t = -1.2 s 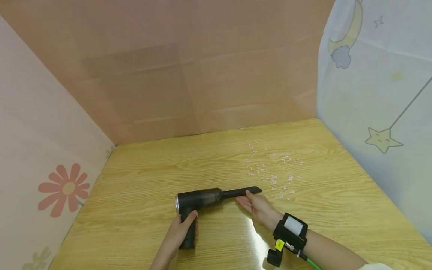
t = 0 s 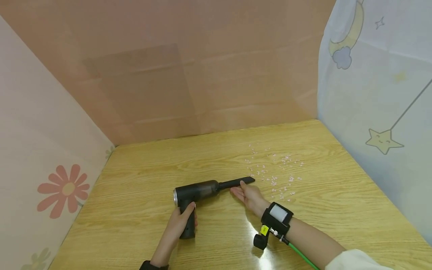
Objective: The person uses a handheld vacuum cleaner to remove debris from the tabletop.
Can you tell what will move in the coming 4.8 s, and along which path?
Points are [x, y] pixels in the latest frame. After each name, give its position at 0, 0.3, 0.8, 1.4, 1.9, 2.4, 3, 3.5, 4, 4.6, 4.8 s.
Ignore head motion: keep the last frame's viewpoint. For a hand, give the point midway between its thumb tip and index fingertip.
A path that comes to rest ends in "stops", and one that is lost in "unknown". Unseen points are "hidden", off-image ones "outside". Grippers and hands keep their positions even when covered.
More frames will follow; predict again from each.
black handheld vacuum cleaner: [198, 191] [199, 189] [199, 185] [200, 182] [199, 179] [199, 177] [199, 174] [199, 172] [200, 170] [205, 166] [206, 165]
left hand: [198, 209] [197, 207] [198, 204] [197, 199] [197, 195] [197, 192] [196, 189] [197, 188] [198, 185] [203, 181] [204, 180]
right hand: [242, 185] [242, 183] [242, 179] [243, 177] [241, 174] [240, 171] [240, 168] [240, 167] [240, 165] [244, 162] [246, 161]

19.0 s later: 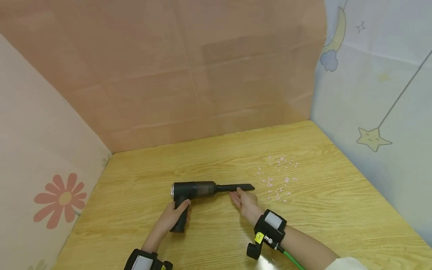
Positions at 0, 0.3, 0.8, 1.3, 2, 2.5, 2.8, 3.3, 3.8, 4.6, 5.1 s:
black handheld vacuum cleaner: [195, 190] [196, 191] [202, 192] [206, 193] [211, 196] [212, 198] [213, 199] [214, 199] [212, 198] [213, 194] [212, 193]
left hand: [192, 207] [192, 209] [197, 209] [201, 210] [207, 213] [209, 216] [210, 216] [211, 216] [210, 214] [211, 211] [211, 209]
right hand: [241, 191] [242, 193] [248, 196] [253, 199] [259, 201] [260, 201] [261, 201] [262, 201] [260, 198] [259, 193] [257, 191]

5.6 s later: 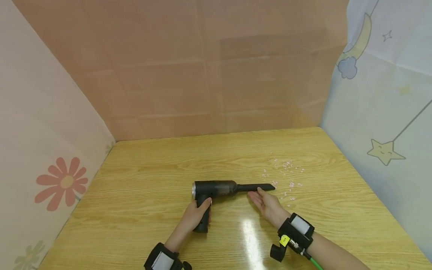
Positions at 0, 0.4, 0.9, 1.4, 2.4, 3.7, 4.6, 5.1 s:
black handheld vacuum cleaner: [216, 189] [212, 188] [210, 185] [212, 181] [215, 176] [215, 185] [219, 185] [220, 182]
left hand: [214, 206] [210, 204] [209, 202] [210, 197] [214, 190] [213, 202] [217, 201] [219, 198]
right hand: [260, 190] [257, 189] [254, 185] [254, 180] [257, 175] [260, 187] [265, 190] [266, 187]

